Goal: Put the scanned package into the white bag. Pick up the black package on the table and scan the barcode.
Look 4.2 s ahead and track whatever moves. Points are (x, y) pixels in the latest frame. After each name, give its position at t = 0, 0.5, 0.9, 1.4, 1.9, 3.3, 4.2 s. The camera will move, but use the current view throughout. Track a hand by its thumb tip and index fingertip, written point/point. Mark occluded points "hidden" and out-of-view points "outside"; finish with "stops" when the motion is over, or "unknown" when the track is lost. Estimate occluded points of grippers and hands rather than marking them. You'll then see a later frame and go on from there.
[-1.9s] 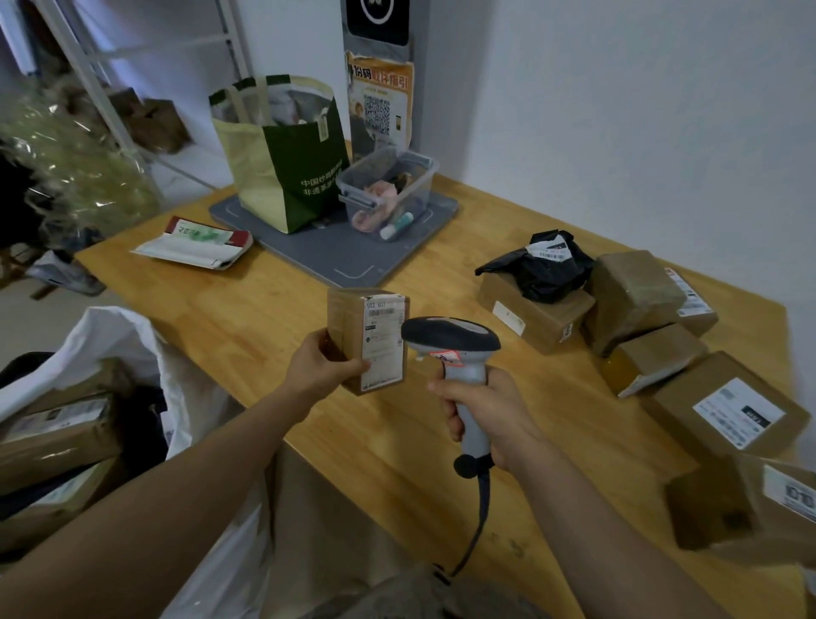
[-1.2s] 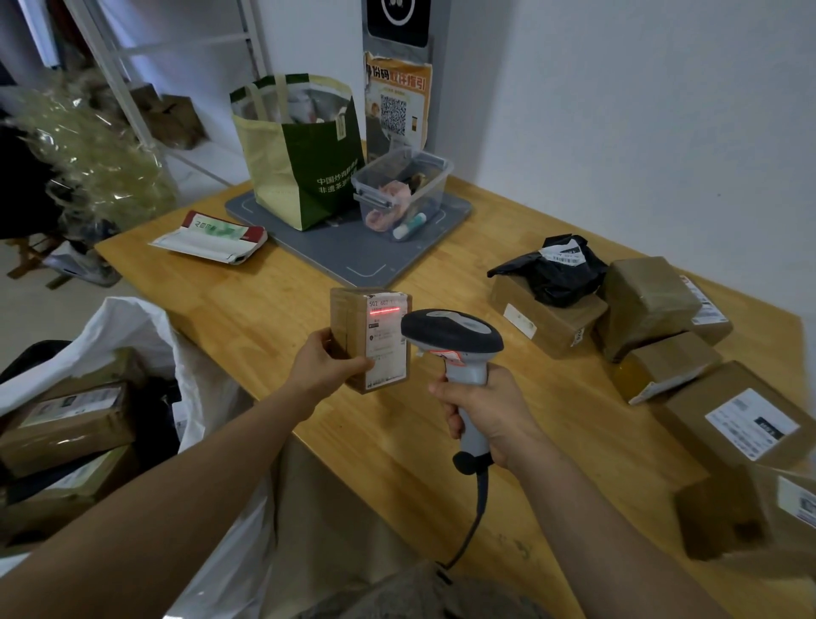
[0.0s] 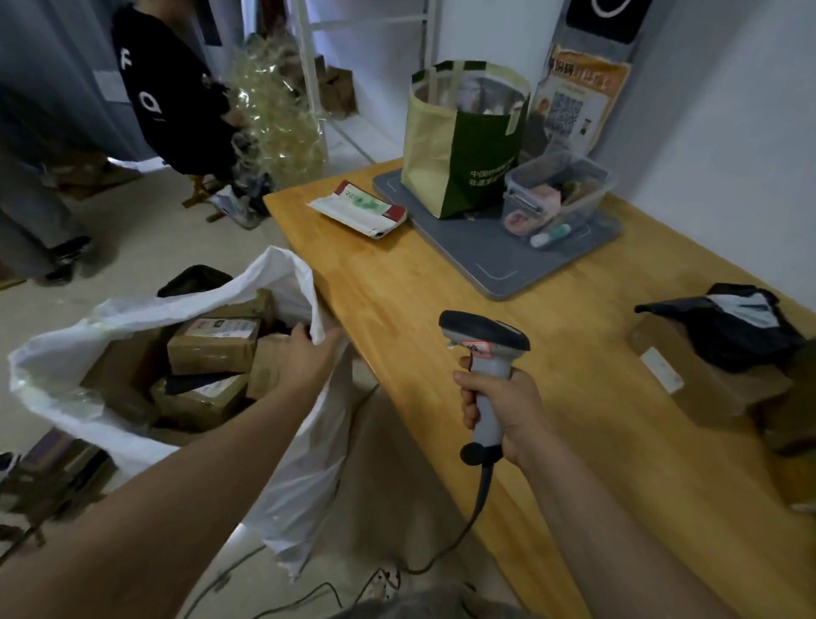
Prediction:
gray handheld barcode scanner: (488, 359) (764, 395) outside (778, 437) (657, 425) (647, 436) (450, 369)
small cardboard box with large white label: (269, 365) hidden hidden hidden (320, 376) stops
black plastic package: (733, 325) (733, 325) (744, 321) (638, 323) (535, 391) (529, 391) (221, 361)
left hand: (334, 326)/(307, 327) (646, 342)/(621, 298) (703, 339)/(728, 331) (581, 362)/(589, 349) (548, 436)/(551, 397) (559, 475)/(543, 380) (307, 364)/(222, 337)
right hand: (451, 379)/(456, 370) (707, 384)/(720, 391) (790, 442)/(792, 445) (720, 433)/(727, 430) (620, 426)/(627, 444) (612, 446)/(631, 464) (422, 384)/(433, 390)

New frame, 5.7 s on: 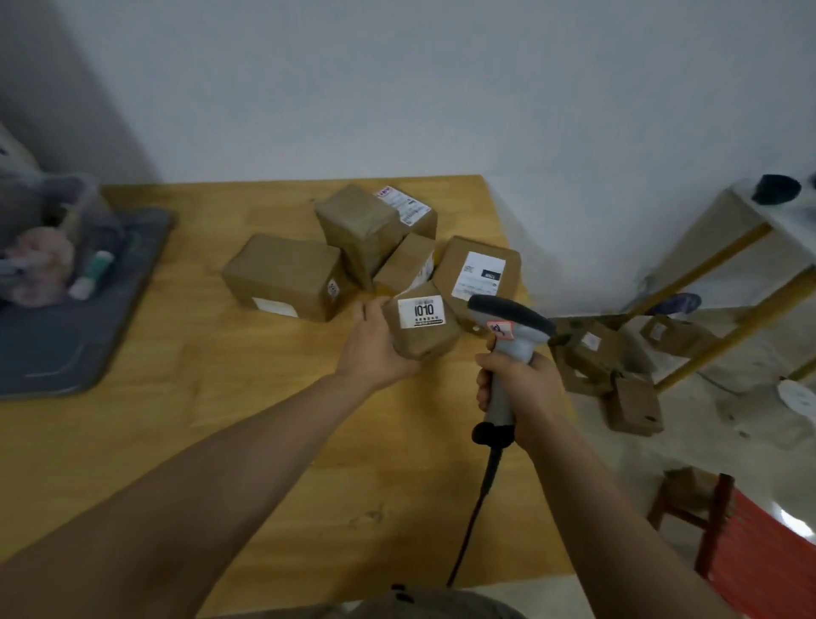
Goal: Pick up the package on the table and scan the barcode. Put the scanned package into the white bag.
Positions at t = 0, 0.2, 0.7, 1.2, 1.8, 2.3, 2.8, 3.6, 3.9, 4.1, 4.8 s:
gray handheld barcode scanner: (510, 345) (427, 342) (325, 358) (299, 365) (291, 371) (191, 388) outside (280, 338) (366, 313) (380, 316) (378, 353)
cardboard box with 1010 label: (421, 322) (328, 323) (200, 360) (184, 369) (172, 378) outside outside hidden hidden hidden hidden
cardboard box with yellow-cornered label and side sticker: (287, 276) (287, 276) (287, 276) (287, 276) (287, 276) (287, 276) (287, 276) (287, 276) (283, 271) (284, 274) (298, 372)
left hand: (424, 365)/(385, 298) (343, 368)/(302, 298) (254, 391)/(195, 330) (234, 400)/(179, 339) (228, 406)/(166, 344) (82, 419)/outside outside (210, 364)/(168, 333) (323, 300)/(284, 259) (325, 292)/(291, 260) (264, 418)/(304, 317)
right hand: (476, 361)/(483, 361) (401, 368)/(405, 369) (306, 396)/(308, 391) (277, 405)/(281, 407) (264, 410)/(273, 416) (165, 430)/(181, 432) outside (255, 365)/(262, 365) (339, 333)/(344, 331) (354, 338)/(361, 336) (353, 378)/(359, 375)

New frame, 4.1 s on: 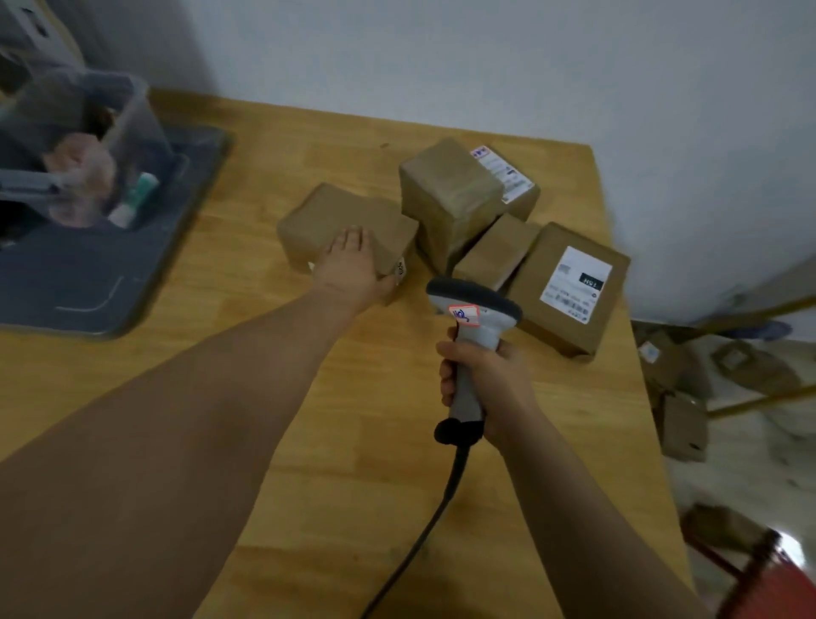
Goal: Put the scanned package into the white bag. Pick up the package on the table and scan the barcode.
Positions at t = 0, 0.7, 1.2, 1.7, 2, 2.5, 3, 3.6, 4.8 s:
gray handheld barcode scanner: (474, 331) (466, 379) (460, 389) (482, 388) (465, 394) (443, 389) (452, 396) (408, 399) (335, 432)
cardboard box with yellow-cornered label and side sticker: (347, 236) (350, 357) (357, 328) (337, 407) (342, 408) (326, 378) (302, 374) (312, 381) (227, 325)
left hand: (397, 272)/(361, 224) (313, 416)/(371, 301) (342, 376)/(360, 271) (335, 426)/(338, 348) (328, 469)/(320, 368) (283, 434)/(226, 341) (293, 370)/(223, 309) (246, 453)/(246, 323) (204, 414)/(137, 278)
right hand: (437, 350)/(446, 350) (429, 402)/(439, 403) (424, 411)/(430, 414) (446, 406)/(447, 412) (427, 412)/(431, 418) (403, 407)/(416, 396) (415, 411)/(425, 402) (370, 411)/(380, 406) (289, 475)/(315, 468)

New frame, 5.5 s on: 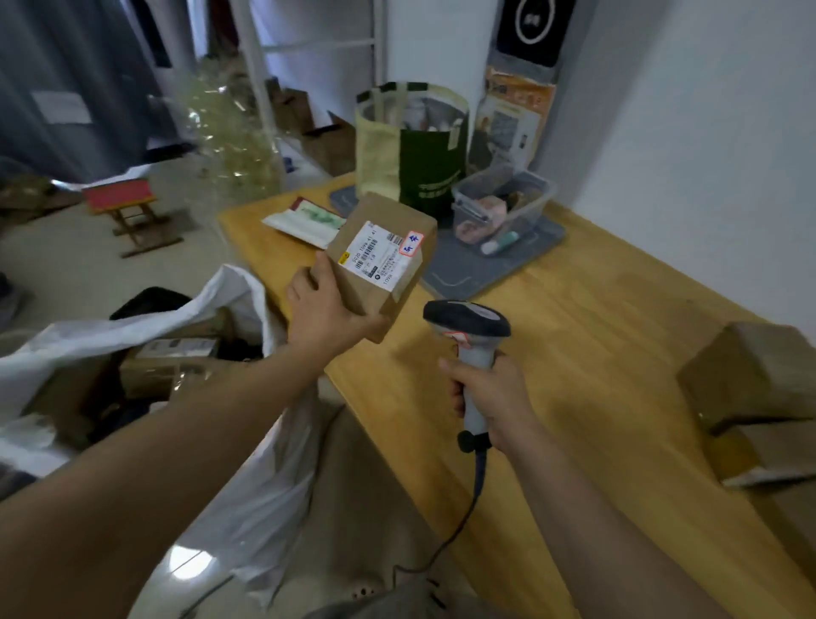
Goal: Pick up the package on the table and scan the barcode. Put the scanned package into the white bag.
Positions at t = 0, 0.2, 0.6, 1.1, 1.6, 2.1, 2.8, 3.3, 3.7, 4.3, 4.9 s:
gray handheld barcode scanner: (473, 347) (395, 344) (344, 358) (361, 358) (647, 395) outside (757, 485) (748, 497) (712, 458) (664, 412) (658, 410)
cardboard box with yellow-cornered label and side sticker: (380, 259) (262, 280) (133, 368) (97, 419) stops
taped cardboard box with 032 label: (750, 374) (750, 374) (750, 374) (750, 374) (750, 374) (765, 358) (647, 409) (639, 423) (626, 415) (555, 344) (547, 342)
left hand: (388, 316)/(318, 250) (283, 329)/(198, 288) (168, 359)/(81, 372) (247, 351)/(233, 327) (549, 363)/(557, 320) (749, 394)/outside (643, 463)/(604, 372) (657, 487)/(609, 382) (605, 408)/(591, 395) (539, 363)/(496, 314) (531, 364)/(492, 318)
right hand: (439, 364)/(450, 371) (365, 365)/(375, 370) (317, 378)/(326, 379) (335, 378)/(342, 378) (611, 381)/(608, 395) outside (714, 463)/(713, 475) (705, 472)/(703, 481) (680, 435)/(683, 443) (611, 407)/(621, 419) (601, 405)/(613, 418)

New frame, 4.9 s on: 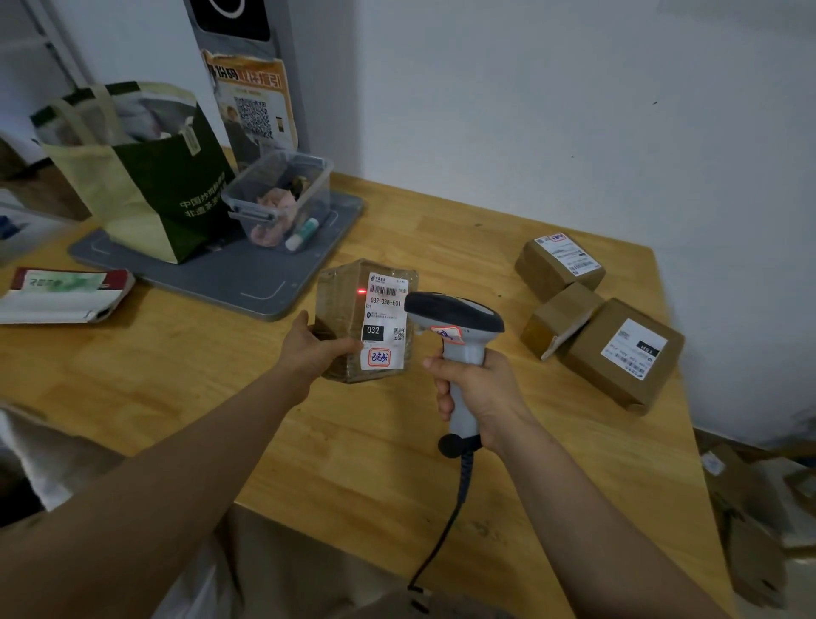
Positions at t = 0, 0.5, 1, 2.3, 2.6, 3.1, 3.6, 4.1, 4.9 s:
gray handheld barcode scanner: (462, 343) (444, 340) (252, 370) (209, 400) (223, 404) (373, 343) (611, 352) (619, 373) (495, 340)
taped cardboard box with 032 label: (366, 320) (346, 324) (21, 401) outside outside stops
narrow cardboard box with yellow end: (561, 319) (561, 319) (561, 319) (561, 319) (561, 319) (561, 319) (561, 319) (528, 318) (409, 306)
left hand: (362, 346)/(313, 317) (347, 348)/(308, 323) (83, 407)/(63, 411) outside (58, 515)/(29, 504) (262, 348)/(260, 309) (555, 333)/(525, 300) (530, 334)/(514, 330) (401, 342)/(393, 335)
right hand: (420, 362)/(433, 368) (404, 358)/(418, 365) (218, 403)/(229, 403) (177, 434)/(187, 432) (194, 438)/(203, 436) (342, 365)/(351, 367) (571, 358)/(582, 362) (582, 378)/(589, 380) (456, 358)/(466, 360)

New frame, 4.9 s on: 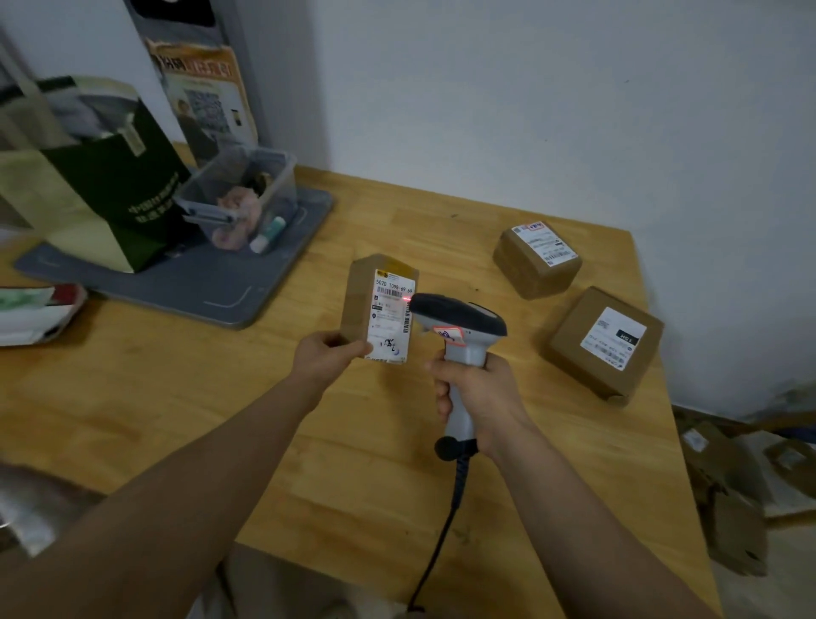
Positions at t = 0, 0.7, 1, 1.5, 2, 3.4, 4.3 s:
gray handheld barcode scanner: (463, 346) (427, 341) (339, 345) (73, 481) (125, 449) (683, 421) (514, 360)
narrow cardboard box with yellow end: (380, 308) (354, 308) (276, 316) outside outside hidden hidden
wide flat cardboard box with white label: (603, 342) (603, 342) (603, 342) hidden hidden (573, 356) (423, 384)
left hand: (370, 348)/(362, 341) (341, 351)/(329, 343) (254, 359)/(238, 357) outside outside (584, 408)/(575, 376) (369, 386)/(357, 387)
right hand: (423, 367)/(433, 369) (385, 362)/(397, 365) (302, 375)/(312, 372) (40, 539)/(51, 536) (96, 501)/(107, 493) (641, 414)/(647, 421) (488, 368)/(499, 368)

